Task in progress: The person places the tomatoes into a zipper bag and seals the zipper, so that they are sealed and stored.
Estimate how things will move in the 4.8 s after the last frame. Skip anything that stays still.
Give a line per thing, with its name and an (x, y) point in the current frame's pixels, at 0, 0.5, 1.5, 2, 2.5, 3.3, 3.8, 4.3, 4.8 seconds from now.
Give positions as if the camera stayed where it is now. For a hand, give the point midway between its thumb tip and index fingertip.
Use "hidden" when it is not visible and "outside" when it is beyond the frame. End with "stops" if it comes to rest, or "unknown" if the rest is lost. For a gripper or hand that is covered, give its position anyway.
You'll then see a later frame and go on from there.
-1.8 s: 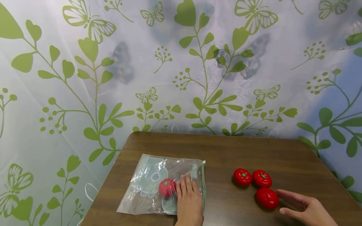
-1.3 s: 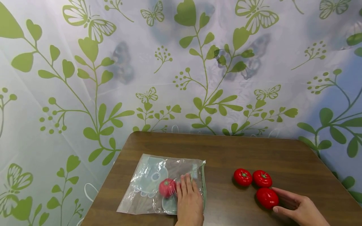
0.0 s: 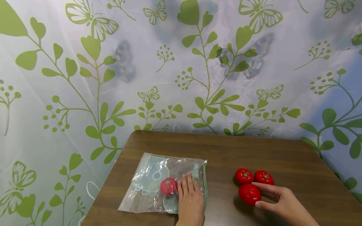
red tomato: (249, 194) (230, 187) (206, 190) (204, 191) (200, 192) (199, 191) hidden hidden hidden
right hand: (258, 194) (238, 186) (211, 189) (210, 190) (204, 192) (205, 192) (198, 192) (202, 191) (231, 187)

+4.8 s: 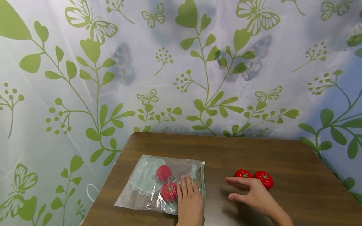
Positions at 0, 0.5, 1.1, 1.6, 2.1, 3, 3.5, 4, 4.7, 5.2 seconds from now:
red tomato: (263, 180) (263, 180) (263, 180) (263, 180) (263, 180) (265, 181) (271, 187) (258, 188) (222, 183) (209, 182)
right hand: (231, 188) (256, 189) (281, 188) (280, 184) (274, 182) (272, 183) (279, 188) (265, 188) (229, 184) (215, 181)

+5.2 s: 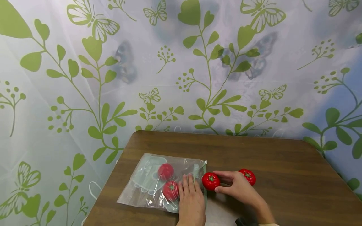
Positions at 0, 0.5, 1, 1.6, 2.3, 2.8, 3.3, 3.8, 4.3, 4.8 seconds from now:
red tomato: (211, 181) (203, 180) (199, 179) (196, 178) (183, 178) stops
right hand: (217, 181) (208, 180) (203, 179) (203, 178) (193, 180) (201, 178) (216, 177) (234, 177) (253, 183) (268, 188)

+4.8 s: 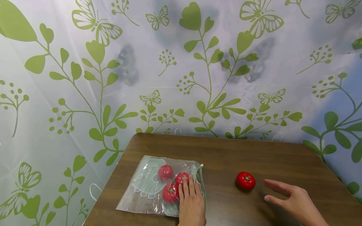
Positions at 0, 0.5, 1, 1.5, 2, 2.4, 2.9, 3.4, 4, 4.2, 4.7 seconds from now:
red tomato: (245, 181) (245, 181) (245, 180) (243, 179) (244, 180) (239, 182) (223, 184) (206, 185) (200, 184) stops
right hand: (268, 190) (265, 188) (255, 183) (251, 180) (250, 182) (245, 183) (230, 184) (212, 185) (204, 185) (202, 184) (205, 182)

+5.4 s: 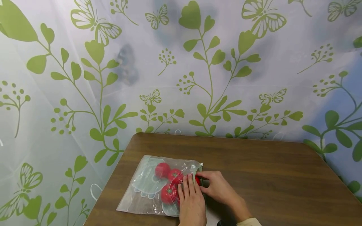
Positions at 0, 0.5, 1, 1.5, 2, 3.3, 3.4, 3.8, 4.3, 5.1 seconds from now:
clear plastic zipper bag: (162, 186) (162, 186) (162, 186) (163, 186) (164, 186) (168, 187) (168, 187) (171, 190) (177, 193) (187, 193)
red tomato: hidden (179, 200) (179, 200) (179, 200) hidden (186, 200) (186, 201) (188, 200) (201, 196) (212, 188)
red tomato: (175, 177) (175, 177) (175, 177) (175, 177) (175, 177) (175, 175) (175, 176) (174, 177) (175, 183) (182, 184)
red tomato: (193, 182) (184, 181) (183, 181) (183, 181) hidden (186, 181) (185, 181) (186, 181) (192, 180) (198, 178)
red tomato: (162, 171) (162, 171) (162, 171) (162, 171) (162, 171) (159, 166) (159, 166) (157, 169) (163, 177) (171, 187)
red tomato: (169, 194) (169, 194) (169, 194) (169, 194) (169, 194) (169, 195) (169, 196) (171, 197) (183, 200) (196, 197)
left hand: (201, 197) (201, 196) (201, 197) (206, 195) (200, 177) (201, 161) (199, 162) (193, 161) (189, 159) (193, 151)
right hand: (198, 182) (193, 183) (197, 182) (206, 184) (216, 191) (199, 224) (200, 224) outside (228, 215) (230, 171)

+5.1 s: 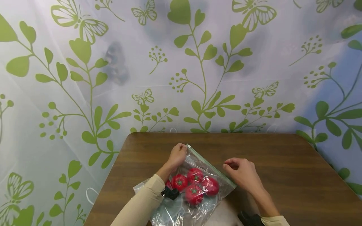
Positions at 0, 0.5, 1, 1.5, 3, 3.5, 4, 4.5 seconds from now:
clear plastic zipper bag: (184, 191) (184, 191) (184, 191) (184, 191) (184, 190) (185, 189) (196, 186) (198, 184)
red tomato: (210, 186) (210, 186) (210, 186) (210, 186) (210, 186) (211, 183) (217, 174) (216, 168)
red tomato: (180, 183) (180, 183) (180, 183) (180, 183) (180, 183) (181, 182) (189, 180) (191, 178)
red tomato: (195, 176) (195, 176) (195, 176) (195, 176) (195, 176) (195, 174) (201, 169) (200, 166)
red tomato: (169, 186) (169, 186) (169, 186) hidden hidden hidden (178, 187) (177, 188)
red tomato: (194, 195) (194, 195) (194, 195) (194, 195) (194, 195) (196, 191) (206, 185) (208, 182)
right hand: (226, 167) (196, 147) (190, 146) (195, 150) (227, 177) (234, 179) (237, 165) (233, 158)

